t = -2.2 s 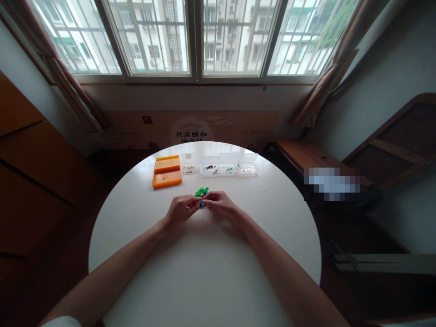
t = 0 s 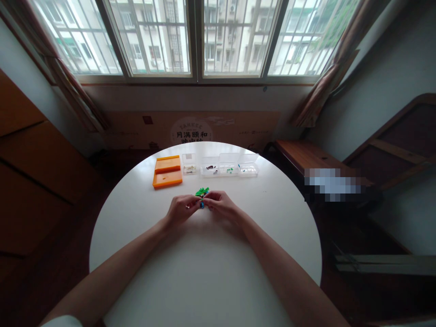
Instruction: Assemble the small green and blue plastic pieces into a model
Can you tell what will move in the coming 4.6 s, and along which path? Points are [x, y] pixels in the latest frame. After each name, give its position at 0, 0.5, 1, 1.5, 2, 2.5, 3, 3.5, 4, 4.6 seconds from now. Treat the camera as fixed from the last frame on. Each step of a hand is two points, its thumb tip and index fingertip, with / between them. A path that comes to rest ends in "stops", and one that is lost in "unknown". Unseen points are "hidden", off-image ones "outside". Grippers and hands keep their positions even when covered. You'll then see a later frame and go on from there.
tiny light-colored plastic piece: [202, 200] [202, 200] [202, 200] [202, 200] [202, 200] [203, 200] [203, 200] [206, 196] [234, 170] [236, 168]
right hand: [205, 200]/[203, 201] [204, 201]/[203, 200] [205, 200]/[204, 199] [204, 201]/[204, 200] [205, 201]/[204, 200] [204, 201]/[203, 201] [204, 200]/[203, 200] [207, 195]/[206, 196] [231, 166]/[235, 170] [233, 163]/[235, 167]

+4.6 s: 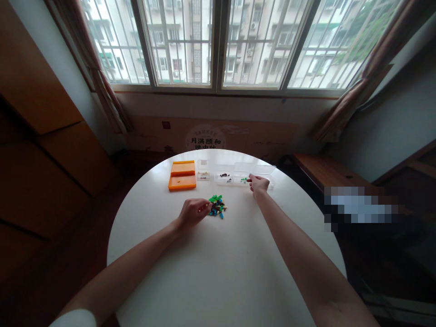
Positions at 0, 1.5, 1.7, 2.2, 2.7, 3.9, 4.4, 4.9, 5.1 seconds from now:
tiny orange plastic piece: hidden hidden hidden hidden [224, 203] [220, 206] [217, 212] stops
left hand: [210, 206]/[211, 208] [208, 204]/[207, 207] [207, 204]/[206, 207] [208, 205]/[207, 208] [208, 205]/[207, 209] [211, 209]/[212, 206] [216, 216]/[217, 214] stops
right hand: [247, 173]/[249, 177] [226, 202]/[222, 201] [226, 202]/[222, 201] [226, 201]/[222, 201] [224, 203]/[222, 203] [221, 205]/[219, 206] [220, 213]/[217, 214] stops

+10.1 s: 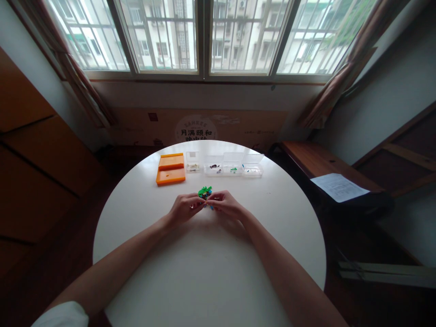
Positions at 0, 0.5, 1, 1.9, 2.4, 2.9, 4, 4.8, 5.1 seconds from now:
tiny orange plastic piece: [206, 202] [207, 202] [206, 201] [207, 201] [207, 202] [207, 201] [169, 177] hidden hidden
left hand: [205, 205]/[206, 204] [205, 205]/[206, 204] [205, 205]/[206, 205] [205, 205]/[206, 206] [205, 205]/[206, 204] [205, 205]/[207, 204] [171, 175]/[171, 175] [195, 194]/[197, 193] [194, 192]/[195, 192]
right hand: [207, 202]/[206, 204] [207, 202]/[206, 205] [207, 202]/[207, 205] [207, 202]/[206, 205] [207, 202]/[207, 205] [207, 202]/[207, 205] [208, 201]/[207, 203] [214, 195]/[212, 195] [214, 195]/[213, 196]

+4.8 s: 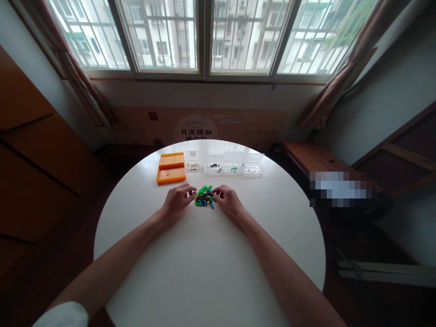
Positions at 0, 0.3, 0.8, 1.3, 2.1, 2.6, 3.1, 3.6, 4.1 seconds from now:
left hand: [196, 193]/[198, 192] [194, 191]/[196, 191] [195, 192]/[197, 192] [195, 192]/[197, 192] [196, 193]/[197, 192] [196, 192]/[197, 192] [201, 198]/[204, 194] [204, 204]/[208, 200] [204, 203]/[206, 200]
right hand: [215, 194]/[212, 194] [214, 194]/[213, 195] [214, 195]/[212, 195] [214, 194]/[212, 196] [213, 196]/[212, 195] [213, 196]/[214, 197] [209, 193]/[209, 195] [209, 199]/[207, 202] [209, 198]/[206, 200]

